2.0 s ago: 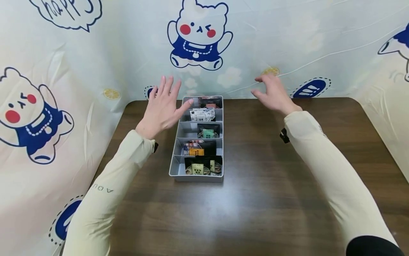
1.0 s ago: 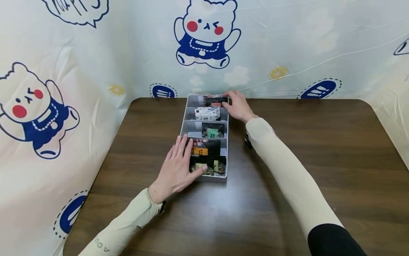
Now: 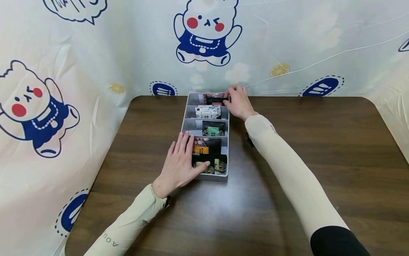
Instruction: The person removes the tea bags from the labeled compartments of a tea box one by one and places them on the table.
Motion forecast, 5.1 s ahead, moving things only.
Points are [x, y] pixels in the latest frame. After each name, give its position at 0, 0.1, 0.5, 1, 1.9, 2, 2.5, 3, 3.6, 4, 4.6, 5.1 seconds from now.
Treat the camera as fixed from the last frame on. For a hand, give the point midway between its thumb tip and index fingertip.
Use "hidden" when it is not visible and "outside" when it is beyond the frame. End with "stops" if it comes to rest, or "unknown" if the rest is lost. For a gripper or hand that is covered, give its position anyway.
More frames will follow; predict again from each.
red and black tea bag: [216, 101] [216, 101] [216, 102] [216, 102] [219, 98] [219, 98] [221, 92] [227, 88] [237, 92] [243, 96] [248, 107] [246, 115]
right hand: [219, 99] [219, 100] [217, 100] [217, 100] [218, 94] [219, 92] [221, 84] [229, 81] [238, 84] [244, 87] [248, 97] [246, 105]

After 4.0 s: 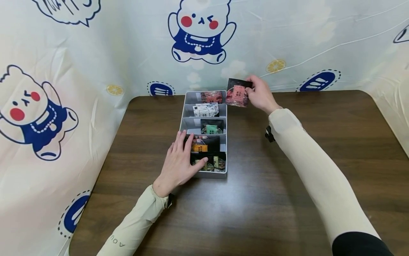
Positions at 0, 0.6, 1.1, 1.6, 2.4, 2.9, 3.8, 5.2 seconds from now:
red and black tea bag: [238, 93] [244, 104] [243, 112] [242, 116] [240, 117] [239, 117] [239, 118] [233, 121]
right hand: [240, 85] [245, 94] [244, 102] [242, 107] [241, 107] [240, 108] [242, 108] [216, 92]

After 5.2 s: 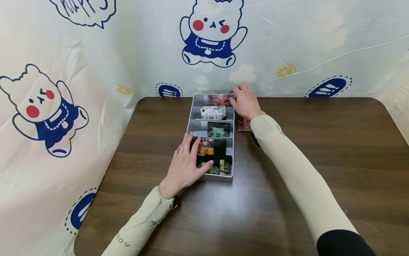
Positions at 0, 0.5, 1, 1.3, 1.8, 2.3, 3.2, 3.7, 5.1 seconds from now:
red and black tea bag: [219, 101] [218, 101] [218, 101] [218, 100] [218, 101] [217, 101] [214, 97] [231, 84] [277, 122]
right hand: [224, 95] [219, 97] [220, 97] [220, 98] [217, 97] [215, 95] [219, 91] [237, 78] [280, 113]

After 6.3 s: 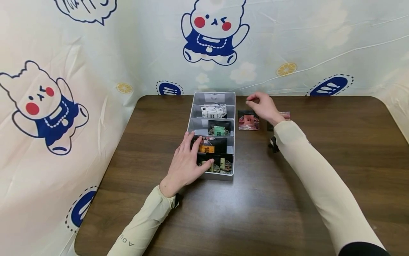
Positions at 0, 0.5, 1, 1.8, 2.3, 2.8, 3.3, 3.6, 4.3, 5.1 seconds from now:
white and black tea bag: [216, 108] [216, 108] [215, 108] [216, 109] [219, 109] [221, 106] [224, 101] [229, 96] [257, 107] [309, 120]
right hand: [242, 101] [219, 105] [218, 106] [218, 106] [221, 104] [224, 100] [229, 96] [236, 91] [262, 99] [316, 110]

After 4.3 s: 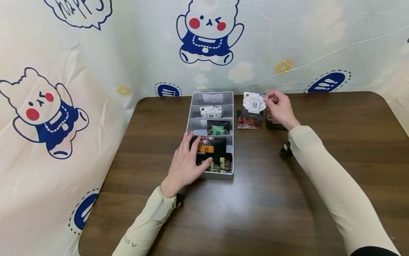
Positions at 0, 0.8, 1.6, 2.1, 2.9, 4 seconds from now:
white and black tea bag: [254, 105] [308, 117] [310, 120] [310, 120] stops
right hand: [260, 97] [314, 107] [316, 110] [316, 113] [321, 111] [283, 96]

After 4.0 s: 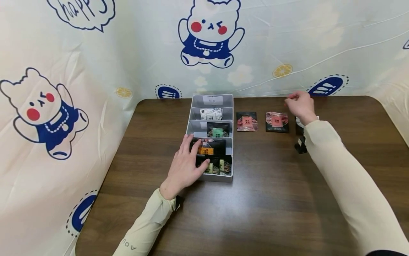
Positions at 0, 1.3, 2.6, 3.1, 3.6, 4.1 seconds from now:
right hand: [282, 99] [217, 110] [213, 113] [213, 117] [214, 116] [215, 114]

